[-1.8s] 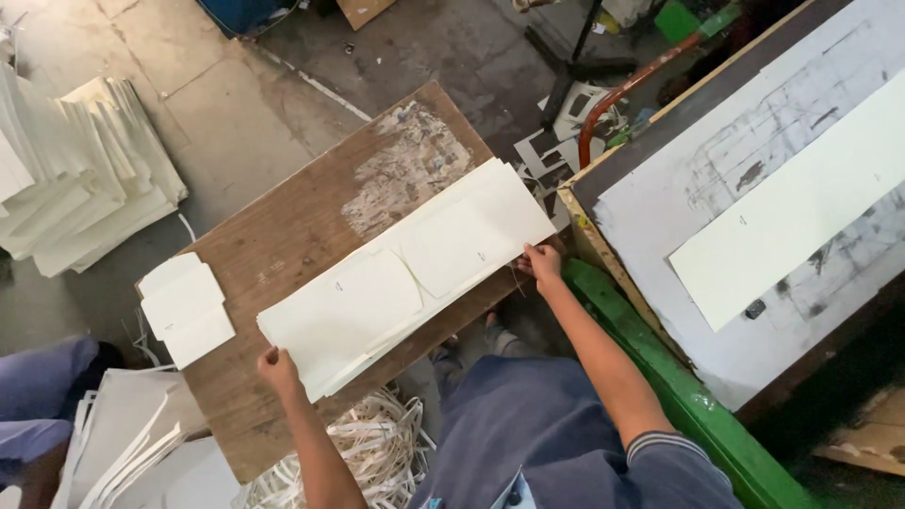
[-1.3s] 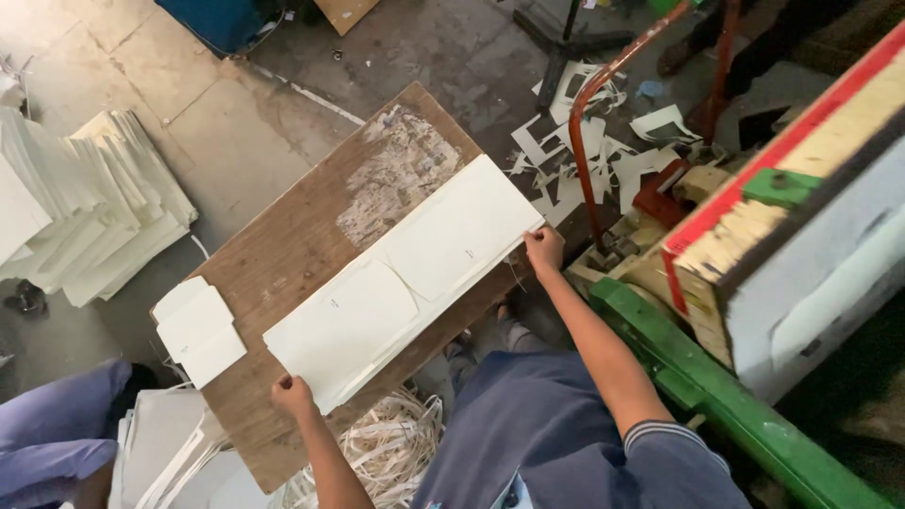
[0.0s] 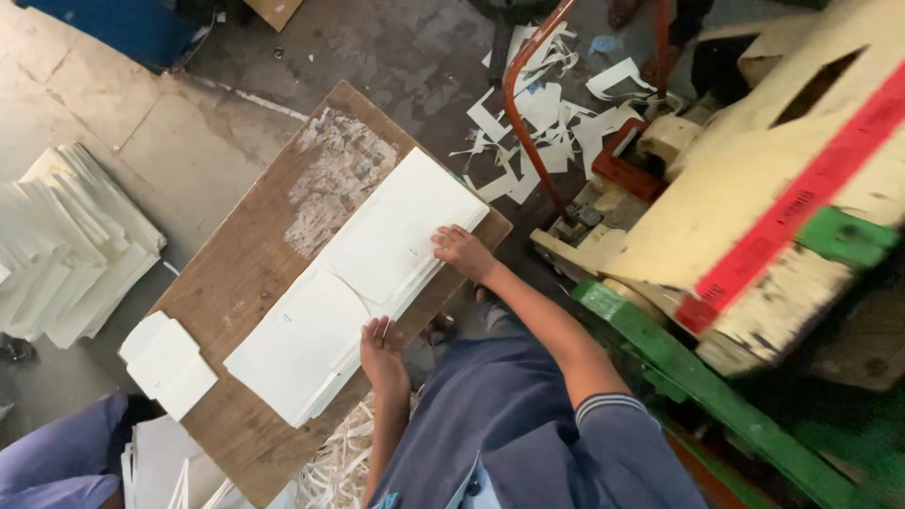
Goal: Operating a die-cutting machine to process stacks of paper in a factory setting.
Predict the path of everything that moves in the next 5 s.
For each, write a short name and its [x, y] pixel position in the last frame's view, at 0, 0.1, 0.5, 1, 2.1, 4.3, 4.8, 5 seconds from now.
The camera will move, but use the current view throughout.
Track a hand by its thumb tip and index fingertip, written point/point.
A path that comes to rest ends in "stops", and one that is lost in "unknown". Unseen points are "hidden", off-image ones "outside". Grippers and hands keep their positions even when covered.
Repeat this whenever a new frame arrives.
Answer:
long cream die-cut paper sheet: [775, 114] [775, 114] [775, 114] [781, 138] [383, 279] [376, 271] [368, 292] [358, 271]
left hand: [364, 334]/[376, 322] [394, 305]/[407, 292] [634, 245]/[613, 218] [597, 216]/[587, 217] [263, 338]/[264, 339] unknown
right hand: [442, 255]/[435, 252] [442, 251]/[438, 249] [461, 280]/[455, 262] [633, 337]/[618, 330] [517, 216]/[520, 211] [506, 196]/[494, 171] [497, 205]/[488, 180] [491, 232]/[510, 203]

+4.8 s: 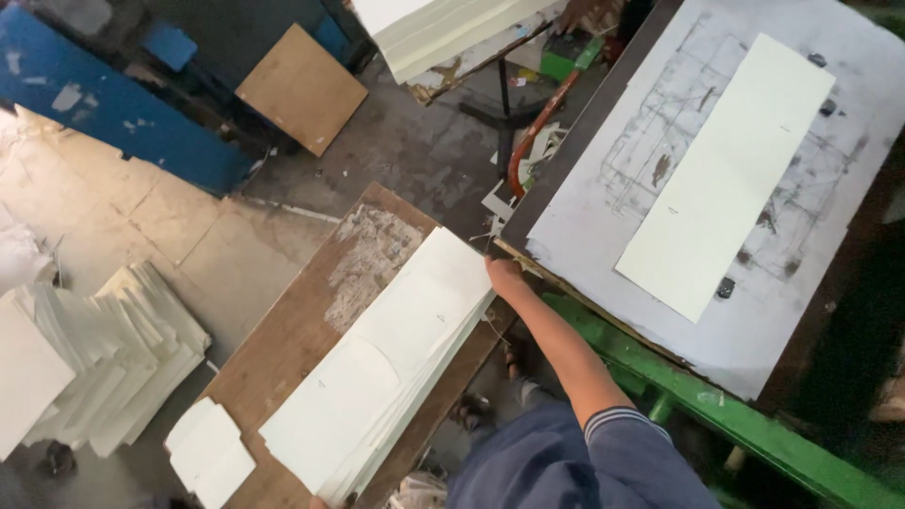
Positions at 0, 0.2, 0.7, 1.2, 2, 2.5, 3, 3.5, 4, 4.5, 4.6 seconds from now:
long cream die-cut paper sheet: [379, 362] [369, 342] [369, 342] [369, 342] [383, 352] [367, 344] [383, 319] stops
long cream die-cut paper sheet: [727, 177] [727, 177] [727, 177] [727, 177] [727, 177] [727, 177] [727, 177] [702, 154] [723, 138] [470, 288] [413, 310]
left hand: [353, 486]/[323, 468] [338, 469]/[319, 471] [410, 355]/[405, 353] [338, 341]/[311, 335] [289, 431]/[303, 450] [283, 429]/[270, 449] [519, 324]/[514, 298] [606, 251]/[593, 262] [630, 231]/[625, 238] [335, 321]/[333, 317] [285, 368]/[280, 363]
right hand: [497, 273]/[488, 251] [493, 298]/[509, 270] [482, 295]/[492, 295] [440, 236]/[461, 222] [441, 256]/[464, 239] [445, 251]/[457, 239] [448, 237]/[462, 222] [554, 368]/[557, 357] [586, 354]/[595, 341] [584, 285]/[565, 289] [544, 277]/[535, 276]

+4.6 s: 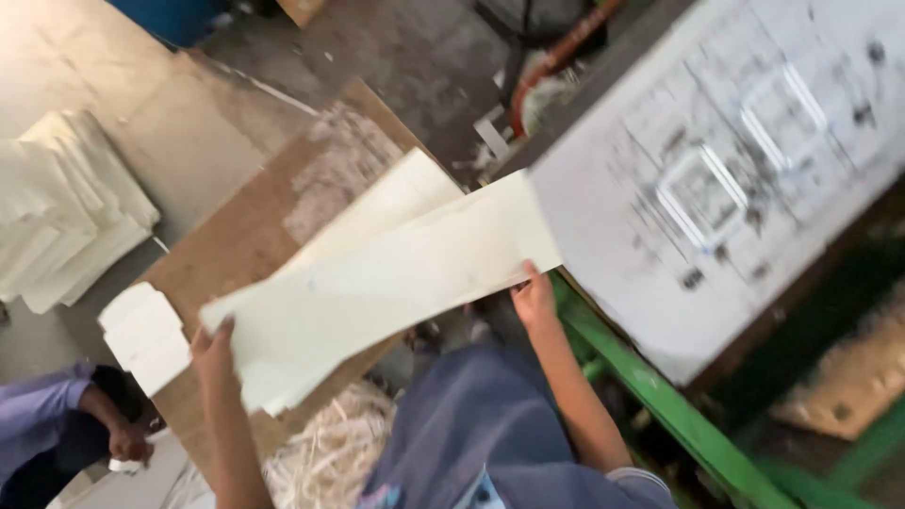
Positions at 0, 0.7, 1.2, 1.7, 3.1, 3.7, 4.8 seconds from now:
long cream die-cut paper sheet: [382, 283] [346, 296] [340, 297] [338, 279] stops
left hand: [235, 325]/[230, 318] [232, 364]/[210, 366] [232, 367]/[213, 378] [217, 344]/[193, 343] [246, 296]/[234, 300] [339, 234]/[329, 232] [569, 275]/[567, 274]
right hand: [527, 266]/[518, 260] [470, 242]/[482, 229] [462, 245]/[477, 217] [408, 296]/[417, 277] [289, 410]/[276, 402] [387, 269]/[364, 277] [482, 347]/[489, 335]

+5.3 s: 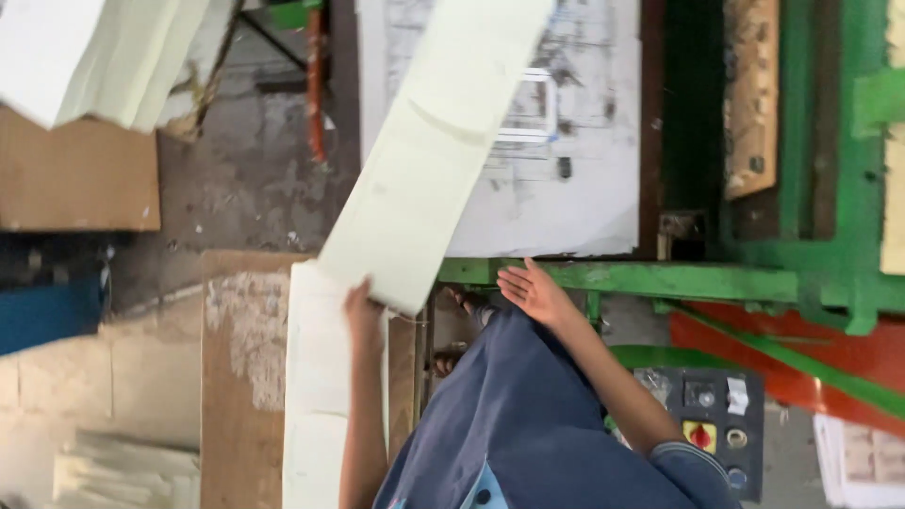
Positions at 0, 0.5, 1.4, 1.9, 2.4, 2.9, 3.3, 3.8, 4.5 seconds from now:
long cream die-cut paper sheet: [441, 134] [310, 389] [335, 388] [328, 400] [320, 402] stops
long cream die-cut paper sheet: hidden hidden outside outside outside outside outside [511, 58] [494, 81]
left hand: [367, 286]/[373, 286] outside outside outside outside [333, 451]/[320, 457] [435, 391]/[437, 346] [488, 183]/[485, 189] [429, 201]/[431, 201]
right hand: [528, 260]/[507, 268] [360, 285]/[360, 279] [368, 278]/[375, 275] [355, 302]/[335, 280] [359, 307]/[331, 274] [345, 294]/[316, 290] [366, 304]/[340, 291] [537, 301]/[540, 283] [544, 274]/[536, 270]

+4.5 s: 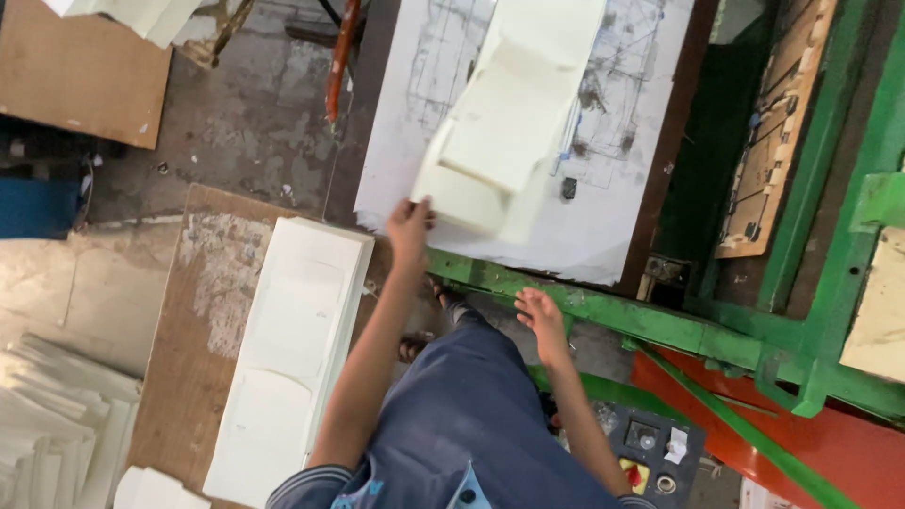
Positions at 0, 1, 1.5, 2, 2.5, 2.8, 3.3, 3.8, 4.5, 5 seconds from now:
long cream die-cut paper sheet: [516, 99] [444, 192] [295, 388] [308, 379] [294, 370] stops
long cream die-cut paper sheet: hidden hidden [528, 134] [528, 134] [528, 134] [528, 134] [528, 134] [528, 134] [536, 119] [317, 333]
left hand: [431, 202]/[433, 202] [330, 325]/[330, 324] outside outside [280, 428]/[247, 423] [281, 433]/[249, 429] [317, 448]/[278, 432] [347, 375]/[331, 360] [461, 214]/[456, 216] [181, 442]/[182, 461]
right hand: [531, 296]/[525, 289] [490, 264]/[471, 273] [367, 291]/[368, 280] [356, 289]/[361, 288] [314, 261]/[317, 224] [321, 278]/[323, 231] [355, 286]/[366, 255] [418, 328]/[421, 308] [520, 310]/[524, 297] [447, 239]/[444, 240]

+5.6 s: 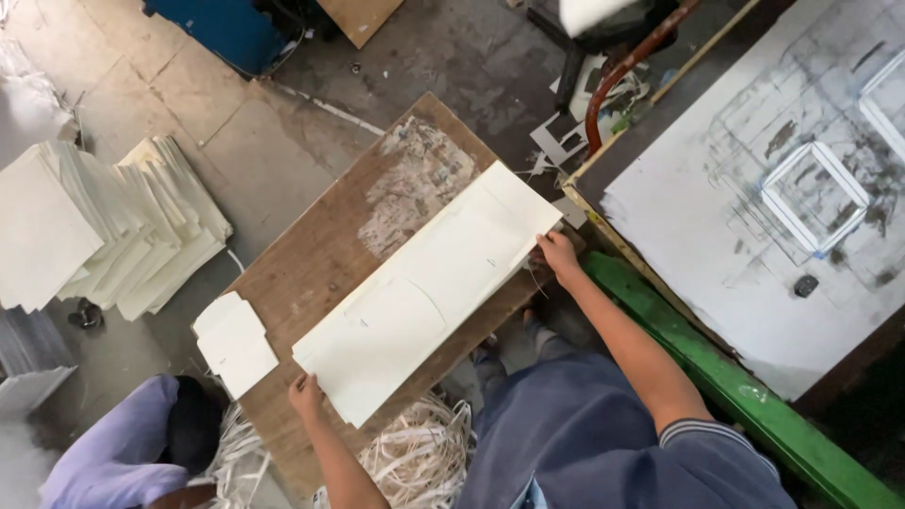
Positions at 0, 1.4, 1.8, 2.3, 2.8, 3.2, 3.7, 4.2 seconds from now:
long cream die-cut paper sheet: [427, 294] [419, 275] stops
long cream die-cut paper sheet: hidden hidden hidden hidden outside [895, 153] [870, 169] [862, 158]
left hand: [312, 369]/[305, 371] [454, 293]/[417, 266] [455, 283]/[419, 256] [443, 284]/[409, 259] [686, 439]/[748, 398] [709, 242]/[685, 218] [697, 241]/[672, 226] [701, 218]/[678, 203]
right hand: [538, 234]/[533, 241] [566, 302]/[564, 304] [557, 305]/[562, 300] [540, 334]/[546, 316] [553, 324]/[561, 301] [605, 353]/[619, 332] [614, 346]/[629, 328] [617, 351]/[632, 333]

